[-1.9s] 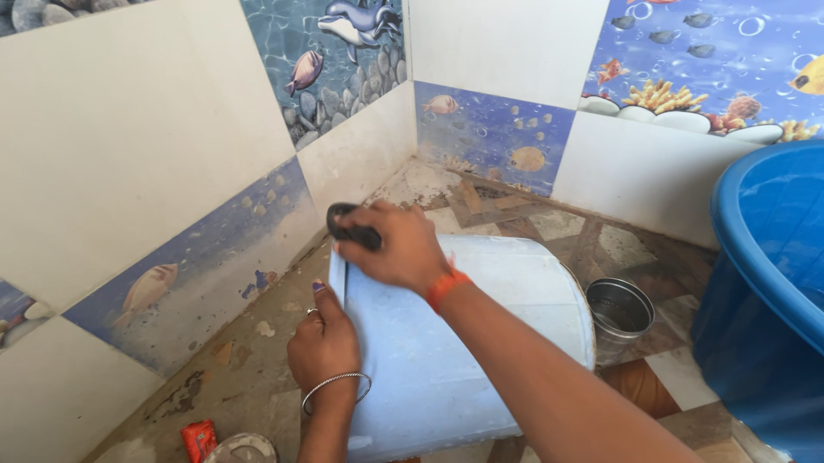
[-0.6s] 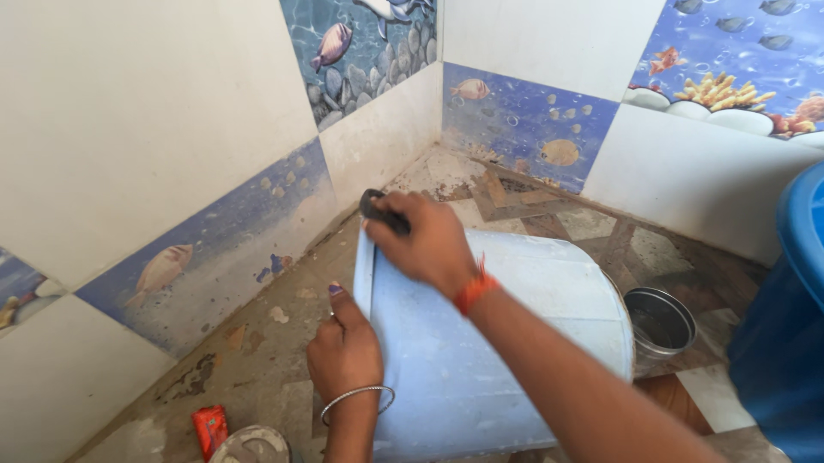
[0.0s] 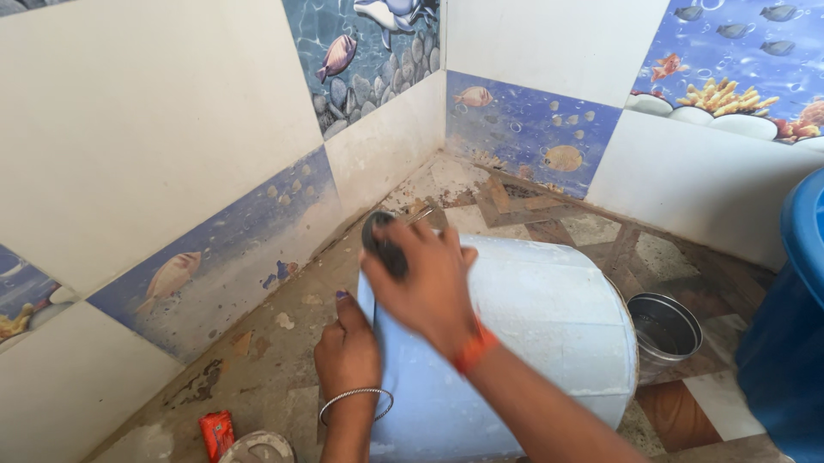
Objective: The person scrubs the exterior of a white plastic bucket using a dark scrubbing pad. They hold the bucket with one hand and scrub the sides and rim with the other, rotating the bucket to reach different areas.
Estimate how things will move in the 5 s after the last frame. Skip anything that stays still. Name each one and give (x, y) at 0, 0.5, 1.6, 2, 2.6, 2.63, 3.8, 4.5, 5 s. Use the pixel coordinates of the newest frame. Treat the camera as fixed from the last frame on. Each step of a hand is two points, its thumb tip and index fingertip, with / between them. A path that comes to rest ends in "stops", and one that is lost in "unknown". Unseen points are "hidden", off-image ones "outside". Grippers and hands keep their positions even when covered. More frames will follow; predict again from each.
pale blue-white plastic bucket: (496, 345) (494, 348) (499, 345) (499, 343) (497, 346) (495, 346) (504, 364) (507, 368) (500, 390)
dark oval scrub brush: (385, 244) (377, 231) (386, 248) (386, 231) (385, 217) (382, 222) (583, 291) (577, 301) (445, 302)
left hand: (341, 292)/(364, 333) (340, 296)/(369, 338) (368, 320)/(360, 334) (339, 310)/(365, 345) (336, 306)/(361, 341) (336, 305)/(361, 340) (426, 290)/(370, 309) (379, 246)/(373, 288) (344, 273)/(364, 310)
right hand: (371, 266)/(384, 244) (358, 253)/(381, 213) (341, 274)/(371, 229) (352, 256)/(370, 232) (357, 251)/(355, 195) (355, 263)/(353, 201) (580, 315)/(586, 263) (574, 325)/(576, 266) (447, 347)/(425, 273)

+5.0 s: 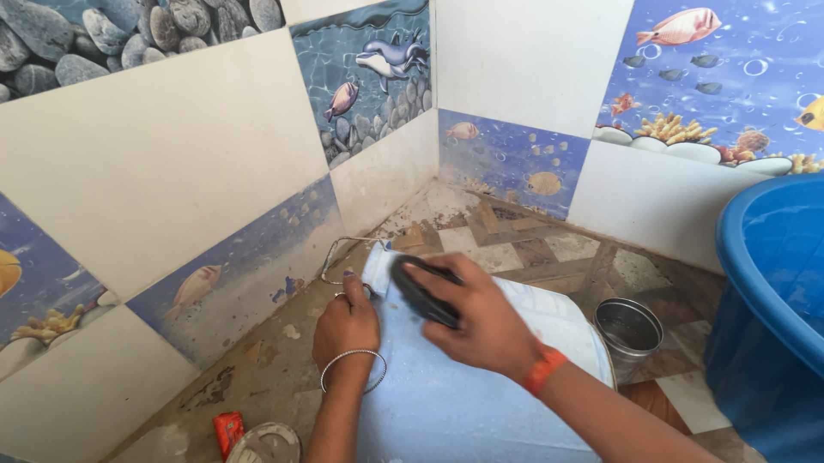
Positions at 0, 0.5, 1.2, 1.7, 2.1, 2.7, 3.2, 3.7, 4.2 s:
pale blue-white plastic bucket: (479, 373) (479, 361) (476, 363) (482, 359) (477, 355) (480, 359) (483, 353) (473, 345) (460, 357)
dark oval scrub brush: (427, 291) (376, 284) (381, 255) (417, 265) (481, 251) (425, 249) (425, 248) (454, 236) (319, 274)
left hand: (348, 272)/(364, 308) (342, 281)/(361, 315) (342, 283)/(362, 314) (381, 277)/(357, 250) (407, 306)/(392, 258) (409, 297)/(390, 268) (419, 298)/(386, 264) (402, 293)/(377, 266) (377, 302)/(364, 320)
right hand: (430, 327)/(411, 267) (390, 310)/(356, 259) (390, 287)/(367, 239) (418, 283)/(409, 248) (477, 261)/(482, 224) (444, 273)/(410, 236) (441, 266)/(404, 239) (458, 260)/(451, 213) (354, 291)/(302, 273)

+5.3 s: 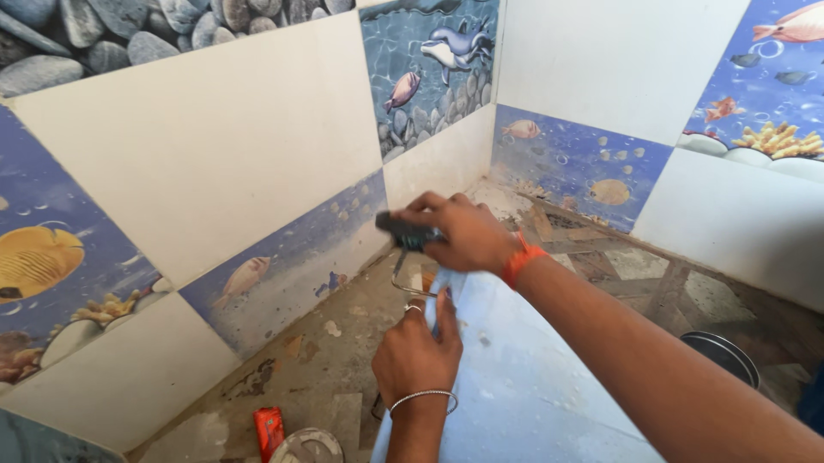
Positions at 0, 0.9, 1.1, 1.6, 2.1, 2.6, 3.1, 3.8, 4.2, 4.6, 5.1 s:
pale blue-white plastic bucket: (534, 386) (554, 393) (554, 389) (562, 388) (567, 383) (567, 352) (530, 325) (530, 314) (532, 321) (535, 348) (537, 364)
dark oval scrub brush: (411, 231) (449, 239) (477, 246) (479, 256) (513, 289) (479, 245) (477, 259) (482, 264) (470, 232) (557, 261) (490, 290)
left hand: (446, 298)/(427, 316) (446, 296)/(424, 313) (446, 295)/(425, 312) (439, 289)/(427, 307) (446, 281)/(422, 299) (461, 285)/(451, 306) (433, 269)/(437, 291) (434, 282)/(452, 319) (440, 271)/(449, 308) (456, 282)/(437, 319) (441, 275)/(409, 289)
right hand: (434, 250)/(396, 217) (463, 260)/(432, 221) (490, 270)/(463, 226) (493, 289)/(469, 231) (496, 311)/(504, 267) (461, 249)/(475, 231) (478, 264)/(472, 255) (474, 275)/(469, 252) (457, 236)/(462, 223) (539, 266)/(547, 247) (474, 308)/(480, 275)

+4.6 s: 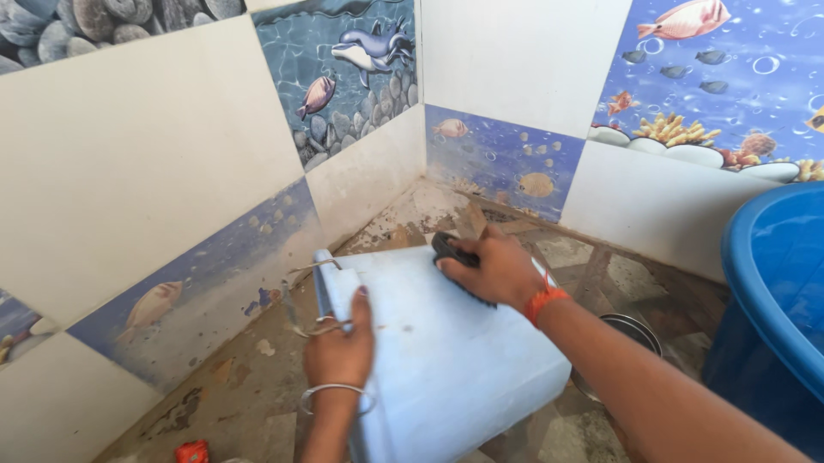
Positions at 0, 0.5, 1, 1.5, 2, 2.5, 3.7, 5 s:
pale blue-white plastic bucket: (444, 350) (446, 366) (442, 363) (445, 372) (447, 372) (444, 372) (440, 360) (431, 343)
dark oval scrub brush: (461, 262) (385, 300) (529, 279) (391, 312) (540, 302) (467, 338) (550, 329) (547, 339)
left hand: (361, 293)/(350, 332) (341, 288)/(318, 304) (349, 292)/(346, 325) (346, 293)/(341, 305) (351, 293)/(344, 339) (348, 293)/(334, 325) (356, 287)/(328, 323) (347, 260)/(320, 288)
right hand: (442, 269)/(454, 249) (367, 320)/(376, 285) (511, 288)/(525, 264) (374, 346)/(385, 303) (518, 320)/(537, 292) (450, 369)/(465, 330) (535, 352)/(550, 316) (533, 363)/(545, 320)

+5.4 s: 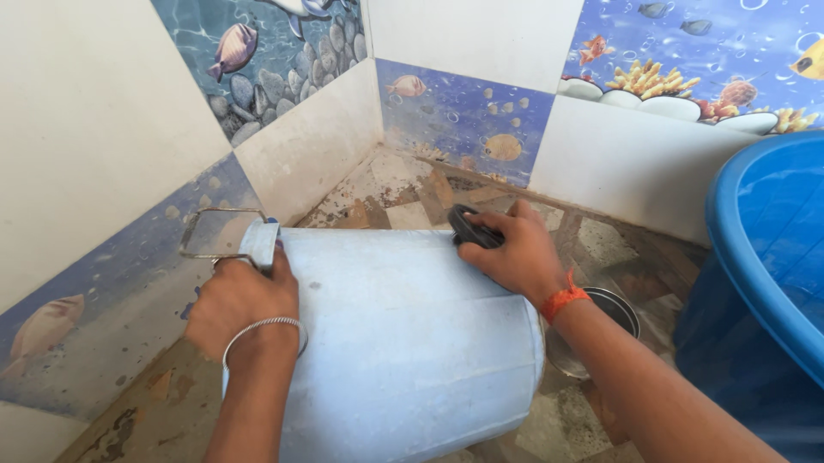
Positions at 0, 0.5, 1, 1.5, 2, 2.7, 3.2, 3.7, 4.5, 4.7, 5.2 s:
pale blue-white plastic bucket: (393, 338) (400, 339) (394, 341) (398, 344) (392, 344) (392, 345) (400, 345) (397, 348) (403, 357) stops
dark oval scrub brush: (476, 229) (507, 254) (523, 292) (525, 289) (476, 312) (441, 305) (373, 308) (339, 348) (301, 282) (298, 322) (291, 302)
left hand: (281, 253)/(248, 289) (282, 255)/(253, 286) (282, 251)/(250, 285) (283, 253)/(252, 286) (277, 250)/(249, 285) (278, 251)/(248, 283) (249, 237)/(251, 281) (238, 260)/(260, 286) (244, 288)/(277, 316) (244, 286)/(277, 302) (240, 286)/(281, 293)
right hand: (466, 251)/(473, 217) (493, 284)/(508, 240) (501, 316)/(522, 276) (515, 324)/(515, 274) (474, 363)/(451, 312) (447, 356)/(417, 306) (381, 365)/(359, 311) (350, 404)/(321, 344) (284, 316)/(300, 262) (266, 366)/(306, 299) (244, 331)/(301, 278)

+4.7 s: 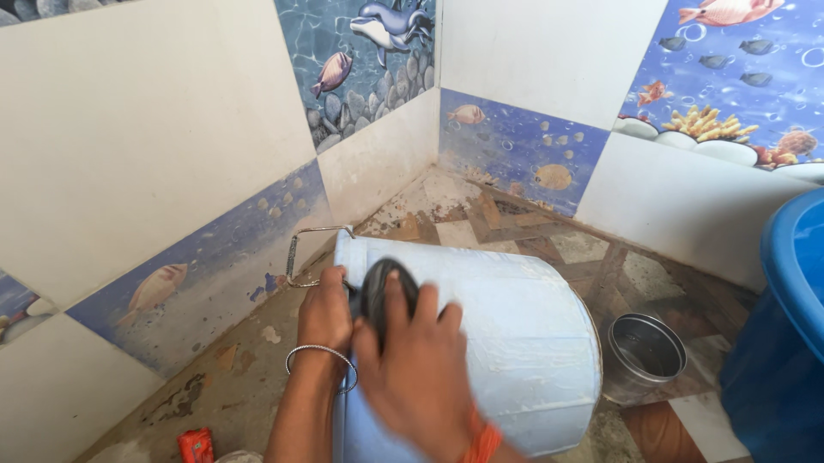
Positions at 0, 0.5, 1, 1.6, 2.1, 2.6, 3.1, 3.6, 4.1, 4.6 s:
pale blue-white plastic bucket: (466, 351) (466, 350) (469, 351) (467, 354) (468, 358) (465, 350) (459, 327) (455, 298) (451, 329) (454, 325)
dark oval scrub brush: (388, 298) (386, 280) (387, 260) (399, 240) (419, 266) (431, 270) (442, 233) (446, 240) (396, 299) (411, 278)
left hand: (333, 267)/(353, 287) (331, 266)/(357, 279) (343, 284)/(348, 280) (328, 273)/(345, 301) (373, 262)/(331, 269) (370, 249)/(351, 294) (375, 258)/(351, 315) (381, 292)/(348, 321) (346, 298)/(329, 299) (358, 267)/(328, 295)
right hand: (362, 331)/(393, 281) (351, 297)/(392, 262) (364, 278)/(388, 267) (384, 248)/(403, 224) (402, 289)/(419, 247) (414, 302)/(428, 238) (422, 260)/(439, 206) (435, 271)/(441, 216) (398, 339)/(386, 273) (380, 303)/(400, 252)

